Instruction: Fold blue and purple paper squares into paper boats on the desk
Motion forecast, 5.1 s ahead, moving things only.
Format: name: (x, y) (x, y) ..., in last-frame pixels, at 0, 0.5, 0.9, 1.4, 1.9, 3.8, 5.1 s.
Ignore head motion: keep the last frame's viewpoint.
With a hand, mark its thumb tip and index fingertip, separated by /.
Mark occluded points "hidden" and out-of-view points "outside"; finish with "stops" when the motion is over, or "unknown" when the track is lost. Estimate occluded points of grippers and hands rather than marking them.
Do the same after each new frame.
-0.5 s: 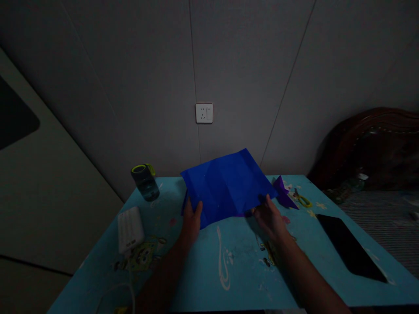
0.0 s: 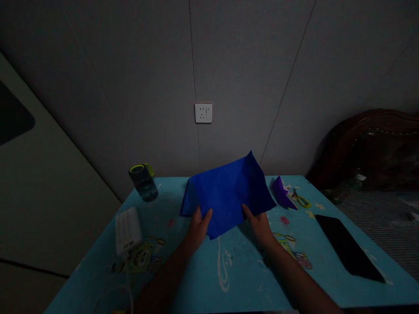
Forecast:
dark blue paper sheet: (229, 194) (219, 204) (214, 202) (232, 223) (227, 225) (215, 201) (227, 229)
right hand: (244, 204)/(250, 190) (240, 216)/(231, 202) (234, 230)/(229, 204) (241, 206)/(241, 200) (238, 212)/(233, 203) (235, 225)/(230, 221) (243, 208)/(239, 206)

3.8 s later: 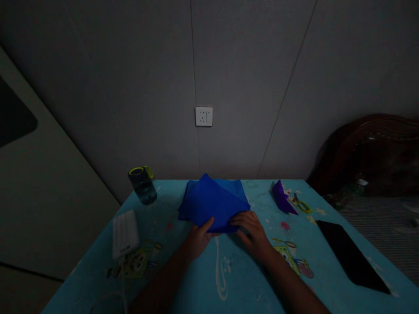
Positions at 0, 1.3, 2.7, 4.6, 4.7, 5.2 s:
dark blue paper sheet: (214, 205) (226, 234) (221, 262) stops
left hand: (214, 218)/(213, 205) (215, 218)/(216, 208) (213, 270)/(224, 257) (206, 274)/(211, 274) (205, 274)/(210, 270) (202, 265)/(210, 258)
right hand: (234, 230)/(229, 225) (243, 212)/(239, 210) (232, 292)/(221, 258) (241, 271)/(238, 271) (240, 269)/(238, 268) (240, 265)/(236, 254)

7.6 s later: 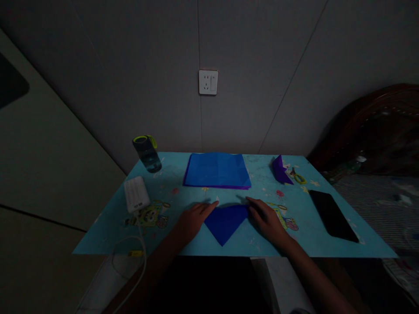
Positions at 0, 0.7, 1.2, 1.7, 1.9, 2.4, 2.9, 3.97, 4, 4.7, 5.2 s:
dark blue paper sheet: (223, 222) (229, 218) (221, 214) (220, 212) (224, 220) (224, 220) (224, 220) (227, 229) (227, 229) (231, 271) (227, 174)
left hand: (201, 213)/(217, 203) (225, 221)/(222, 216) (238, 223)/(244, 215) (234, 230)/(240, 223) (194, 222)/(204, 219) (193, 214)/(199, 213) (198, 212)/(200, 213) (201, 221)/(204, 221) (200, 222)/(204, 222) (195, 258)/(205, 255) (204, 176)/(205, 187)
right hand: (251, 209)/(245, 199) (254, 218)/(250, 218) (250, 213)/(249, 209) (247, 211)/(244, 210) (247, 211)/(245, 211) (246, 209)/(245, 210) (246, 210)/(246, 212) (250, 218)/(249, 219) (251, 219)/(249, 220) (265, 257)/(257, 259) (252, 180)/(253, 188)

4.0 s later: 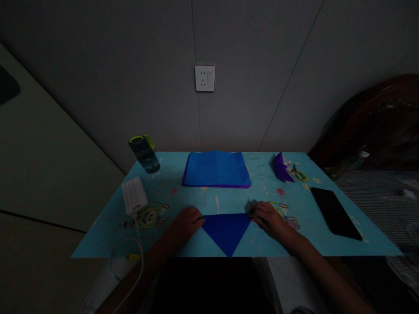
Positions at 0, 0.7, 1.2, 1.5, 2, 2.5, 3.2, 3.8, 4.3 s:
dark blue paper sheet: (227, 229) (232, 272) (226, 173) stops
left hand: (200, 222)/(204, 222) (195, 260)/(205, 256) (202, 176)/(203, 187) (200, 175)/(206, 181) (205, 184)/(205, 173) (202, 181)/(205, 174) (205, 184)/(208, 175) (201, 181)/(204, 172) (202, 182)/(204, 173)
right hand: (251, 219)/(250, 219) (266, 257)/(258, 259) (251, 179)/(253, 186) (245, 172)/(245, 177) (247, 173)/(247, 175) (247, 176)/(246, 172) (252, 178)/(249, 173) (250, 179)/(246, 173) (254, 180)/(249, 172)

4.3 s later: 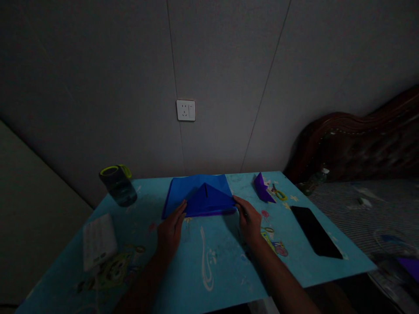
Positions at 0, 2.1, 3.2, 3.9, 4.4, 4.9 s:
dark blue paper sheet: (208, 200) (194, 200) (200, 215) (207, 208) (206, 208) (211, 212)
right hand: (238, 206)/(233, 199) (209, 230)/(199, 223) (225, 212)/(215, 201) (218, 212)/(212, 208) (216, 214)/(213, 213) (215, 216)/(218, 206)

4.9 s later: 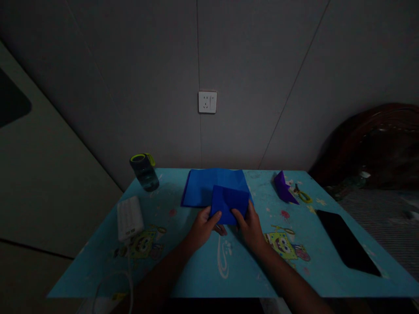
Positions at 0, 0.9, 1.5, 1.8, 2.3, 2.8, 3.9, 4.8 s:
dark blue paper sheet: (229, 205) (224, 205) (223, 202) (220, 198) (223, 200) (225, 203) (228, 208) (228, 212)
left hand: (223, 212)/(223, 212) (214, 205)/(217, 216) (214, 205)/(217, 217) (211, 203)/(215, 207) (209, 206)/(215, 205) (207, 206)/(212, 196) (216, 212)/(218, 207) (214, 208)/(217, 204)
right hand: (233, 209)/(236, 200) (238, 208)/(227, 223) (235, 208)/(232, 221) (233, 215)/(234, 197) (236, 220)/(233, 205) (237, 217)/(236, 199) (245, 213)/(239, 209) (245, 204)/(238, 206)

